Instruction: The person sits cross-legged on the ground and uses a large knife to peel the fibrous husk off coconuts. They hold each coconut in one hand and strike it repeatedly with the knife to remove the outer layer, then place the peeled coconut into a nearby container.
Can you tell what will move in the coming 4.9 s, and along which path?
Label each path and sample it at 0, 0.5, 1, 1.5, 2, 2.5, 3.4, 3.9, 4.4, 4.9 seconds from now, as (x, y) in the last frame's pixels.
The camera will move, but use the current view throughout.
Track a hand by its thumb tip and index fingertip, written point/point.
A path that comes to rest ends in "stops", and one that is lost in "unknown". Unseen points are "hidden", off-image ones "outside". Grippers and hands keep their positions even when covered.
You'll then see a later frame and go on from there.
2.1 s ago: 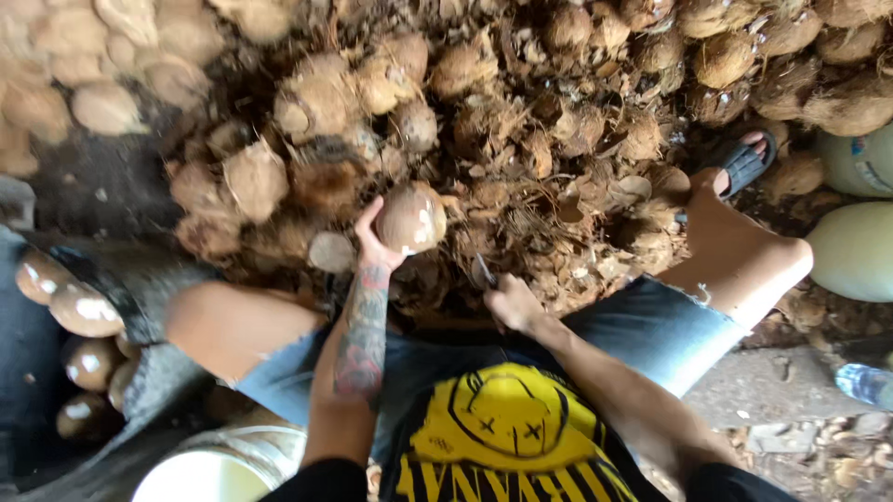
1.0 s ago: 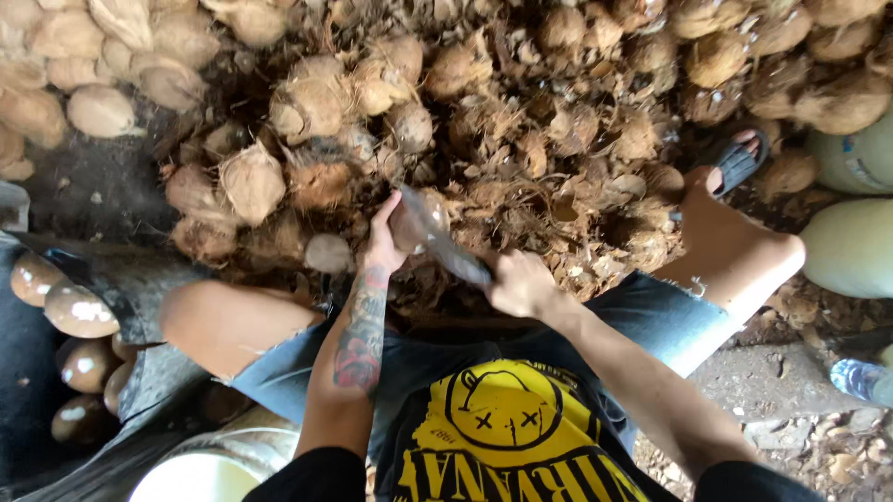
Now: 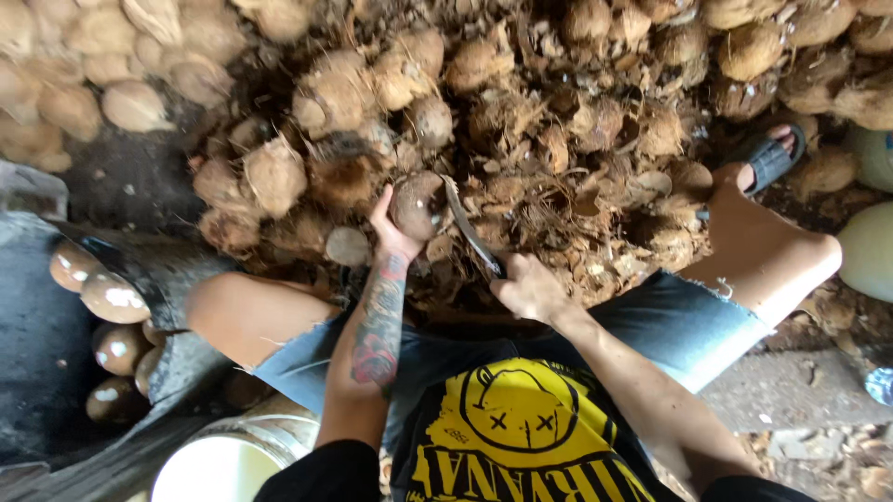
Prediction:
peeled brown coconut with white spots: (420, 205) (424, 210) (418, 204) (427, 213) (426, 217) (425, 207) (422, 200) (424, 207) (436, 218) (438, 212)
large curved knife: (469, 230) (605, 291) (476, 240) (458, 251) (504, 342) (495, 285) (473, 239) (490, 211) (482, 233) (481, 233)
left hand: (388, 184)/(415, 176) (399, 189)/(415, 193) (385, 185)/(403, 178) (404, 195)/(413, 197) (399, 196)/(425, 198) (390, 190)/(417, 194) (396, 180)/(415, 190) (393, 193)/(410, 195) (414, 192)/(427, 205) (408, 188)/(426, 206)
right hand: (487, 297)/(499, 307) (485, 303)/(489, 312) (478, 308)/(485, 318) (488, 308)/(488, 294) (500, 315)/(497, 318) (492, 318)/(493, 314) (500, 302)/(498, 283) (512, 283)/(514, 270) (498, 292)/(503, 278) (506, 291)/(506, 273)

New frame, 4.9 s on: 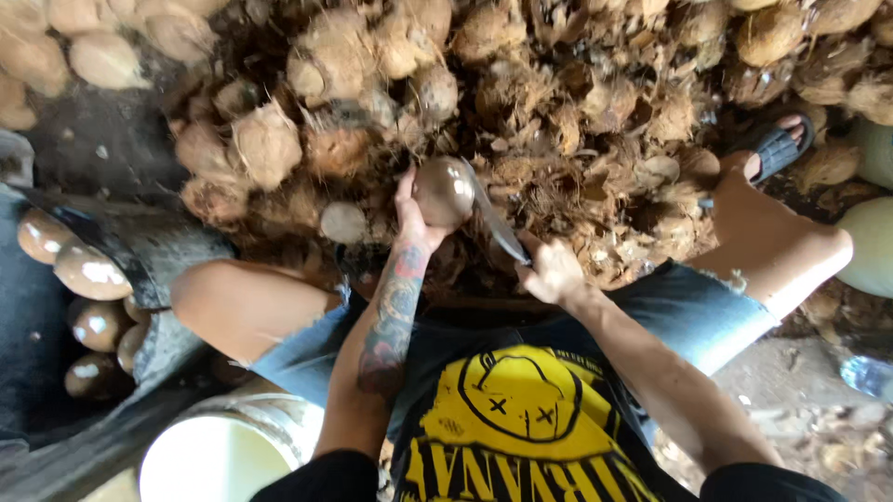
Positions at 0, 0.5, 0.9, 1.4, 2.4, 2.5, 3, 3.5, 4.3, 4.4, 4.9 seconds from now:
peeled brown coconut with white spots: (444, 192) (444, 195) (444, 194) (443, 196) (443, 194) (398, 166) outside (49, 289) (55, 281) stops
large curved knife: (494, 219) (471, 252) (466, 238) (521, 153) (515, 160) stops
left hand: (415, 166)/(430, 185) (416, 163)/(432, 184) (418, 169)/(434, 182) (419, 171)/(436, 184) (424, 163)/(451, 180) (383, 141)/(398, 150) outside (177, 296)/(133, 296) (142, 299)/(149, 293) (141, 296)/(153, 295) (94, 278)/(92, 281)
right hand: (513, 279)/(513, 259) (510, 293)/(503, 260) (512, 284)/(506, 251) (515, 215)/(535, 202) (425, 204)/(418, 168) (401, 180)/(380, 144) (31, 283)/outside (83, 288)/(34, 304) (61, 284)/(51, 276) (59, 268)/(37, 264) (349, 144)/(352, 149)

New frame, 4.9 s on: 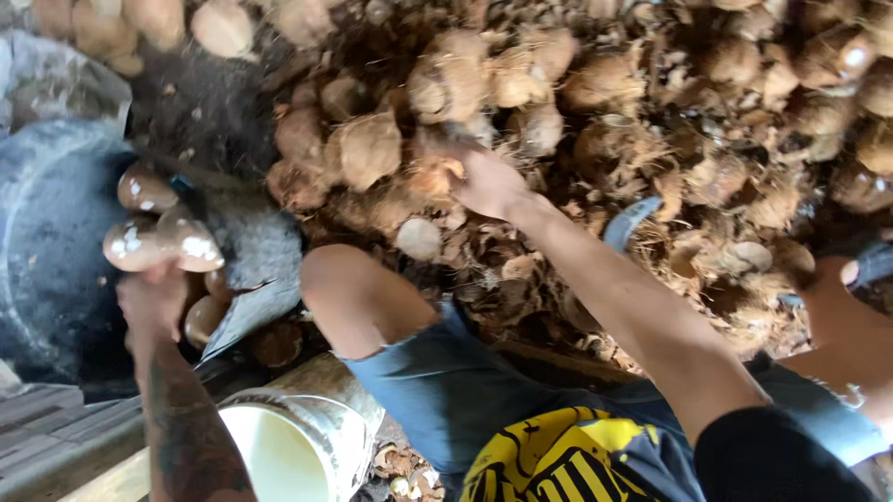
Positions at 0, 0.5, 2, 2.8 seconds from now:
large curved knife: (625, 223) (632, 226) (685, 296) (785, 495)
fibrous brown coconut: (536, 128) (536, 128) (552, 240) (523, 232)
left hand: (175, 256)/(171, 257) (514, 84)/(518, 91) (529, 205)/(545, 217) (505, 217)/(514, 219)
right hand: (450, 179)/(452, 185) (620, 254)/(612, 256) (636, 371)/(638, 367) (621, 407)/(626, 417)

